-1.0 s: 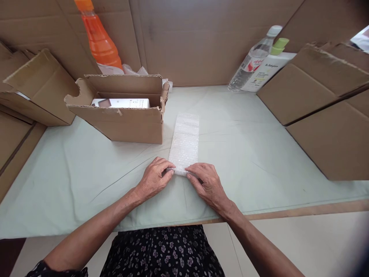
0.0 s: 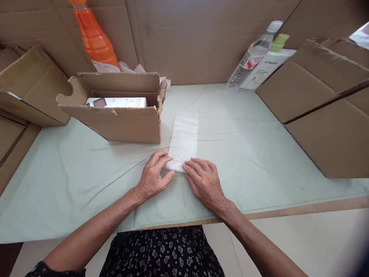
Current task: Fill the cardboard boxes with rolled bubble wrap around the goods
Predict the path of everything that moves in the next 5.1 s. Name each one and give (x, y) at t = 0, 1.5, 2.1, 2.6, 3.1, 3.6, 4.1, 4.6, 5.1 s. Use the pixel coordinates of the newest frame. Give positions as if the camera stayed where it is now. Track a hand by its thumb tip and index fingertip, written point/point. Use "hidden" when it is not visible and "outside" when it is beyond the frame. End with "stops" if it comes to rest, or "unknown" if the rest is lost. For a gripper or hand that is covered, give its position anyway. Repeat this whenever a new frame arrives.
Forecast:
bubble wrap strip: (183, 143) (187, 152) (188, 157) (187, 158) (184, 162) (183, 164) (183, 168) (184, 167) (174, 178)
left hand: (171, 169)/(173, 160) (176, 176)/(181, 158) (176, 170)/(183, 167) (177, 172)/(182, 166) (176, 175)/(182, 170) (175, 174)/(180, 164) (175, 171)/(178, 162) (169, 166)/(161, 149) (175, 170)/(164, 148)
right hand: (188, 172)/(182, 167) (192, 173)/(186, 168) (190, 178)/(188, 168) (191, 177)/(190, 163) (192, 177)/(188, 167) (194, 174)/(191, 165) (193, 173)/(189, 167) (193, 172)/(189, 165) (185, 181)/(179, 178)

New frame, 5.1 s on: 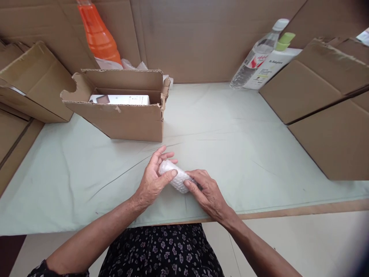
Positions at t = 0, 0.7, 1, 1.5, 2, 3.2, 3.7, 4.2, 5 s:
bubble wrap strip: (175, 176) (179, 166) (177, 167) (177, 188) (181, 186) (152, 92) (154, 102) (149, 105) (208, 113)
cardboard box with white carton: (122, 109) (122, 109) (122, 109) (122, 109) (122, 109) (117, 102) (114, 101) (108, 99) (177, 113)
left hand: (176, 168)/(166, 146) (159, 175)/(139, 155) (168, 188)/(165, 171) (184, 198)/(185, 190) (178, 200)/(180, 197) (123, 123)/(120, 101) (123, 123)/(120, 101) (121, 125)/(119, 100) (141, 147)/(134, 125)
right hand: (186, 179)/(180, 176) (192, 172)/(191, 166) (188, 174)/(184, 169) (180, 192)/(172, 168) (185, 186)/(180, 175) (157, 93)/(164, 91) (159, 107)/(165, 101) (159, 95)/(160, 101) (198, 134)/(204, 138)

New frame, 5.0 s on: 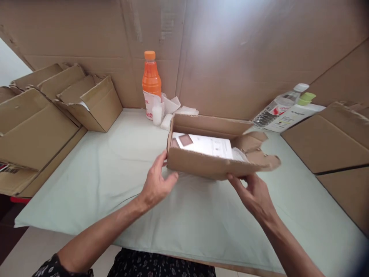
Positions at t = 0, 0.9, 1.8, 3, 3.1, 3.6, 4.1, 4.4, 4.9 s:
cardboard box with white carton: (212, 150) (58, 148) (69, 142) stops
cardboard box with snack bags: (351, 196) (351, 196) (351, 196) (314, 198) (276, 185) (221, 168) (208, 138) stops
bubble wrap strip: (157, 114) (157, 114) (157, 114) (157, 114) (157, 114) (157, 114) (157, 114) (157, 114) (150, 152)
left hand: (172, 171)/(168, 150) (76, 187)/(47, 175) (141, 204)/(141, 189) (180, 211)/(182, 191) (171, 204)/(167, 183) (164, 189)/(158, 169) (171, 162)/(172, 151) (159, 134)/(160, 124) (146, 148)/(143, 151)
right hand: (226, 170)/(229, 175) (102, 150)/(107, 133) (140, 190)/(139, 179) (302, 204)/(295, 201) (284, 206)/(278, 201) (250, 206)/(249, 195) (218, 165)/(221, 164) stops

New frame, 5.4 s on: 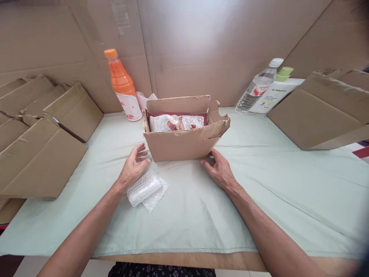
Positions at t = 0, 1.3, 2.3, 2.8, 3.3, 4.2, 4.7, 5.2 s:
cardboard box with snack bags: (181, 131) (166, 116) stops
bubble wrap strip: (146, 189) (146, 189) (146, 185) (163, 171) (158, 185) (161, 200) (160, 213) (160, 214)
left hand: (151, 159)/(146, 146) (148, 157)/(145, 141) (141, 156)/(143, 151) (148, 174)/(140, 155) (157, 172)/(155, 163) (145, 170)/(147, 165) (152, 172)/(152, 160) (164, 174)/(167, 162)
right hand: (202, 161)/(202, 151) (187, 140)/(186, 139) (160, 174)/(159, 177) (175, 163)/(177, 166) (175, 171)/(175, 178) (169, 176)/(164, 172) (166, 185)/(166, 187) (167, 180)/(162, 176)

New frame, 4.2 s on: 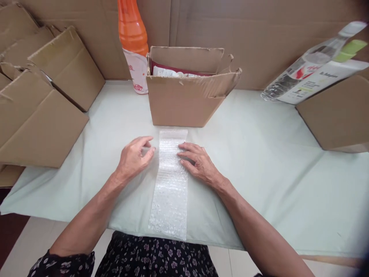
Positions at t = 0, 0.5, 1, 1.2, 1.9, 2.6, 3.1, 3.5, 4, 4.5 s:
bubble wrap strip: (170, 183) (169, 195) (168, 195) (169, 195) (169, 191) (167, 188) (166, 177) (165, 175) (163, 173) (163, 170)
left hand: (157, 152)/(158, 147) (163, 154)/(163, 142) (174, 158)/(178, 146) (173, 158)/(178, 144) (173, 161)/(175, 145) (173, 173)/(182, 160) (150, 206)/(155, 183) (146, 198)/(152, 178) (151, 208)/(158, 198) (154, 202)/(156, 188)
right hand: (181, 160)/(175, 156) (177, 169)/(176, 171) (179, 165)/(173, 159) (176, 159)/(175, 144) (184, 169)/(179, 155) (194, 248)/(179, 236) (183, 204)/(181, 202) (180, 204)/(181, 189) (176, 204)/(171, 197) (176, 205)/(171, 198)

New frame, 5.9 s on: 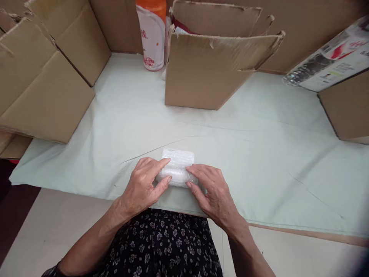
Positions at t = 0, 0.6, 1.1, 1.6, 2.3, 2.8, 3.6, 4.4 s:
cardboard box with snack bags: (210, 60) (210, 60) (210, 60) (210, 60) (215, 62) (212, 64) (212, 62) (253, 104)
bubble wrap strip: (176, 168) (178, 168) (188, 181) (203, 166) (209, 156) (332, 23) (203, 51) (244, 100)
left hand: (168, 173)/(171, 160) (165, 175)/(155, 150) (184, 187)/(187, 157) (186, 132)/(191, 124) (193, 63)/(207, 23) (184, 83)/(193, 82) (175, 76)/(175, 41) (210, 112)/(205, 96)
right hand: (189, 180)/(186, 169) (185, 178)/(184, 170) (191, 192)/(189, 178) (208, 166)/(204, 154) (216, 156)/(212, 156) (300, 68)/(309, 55) (249, 28)/(238, 27) (293, 122)/(286, 116)

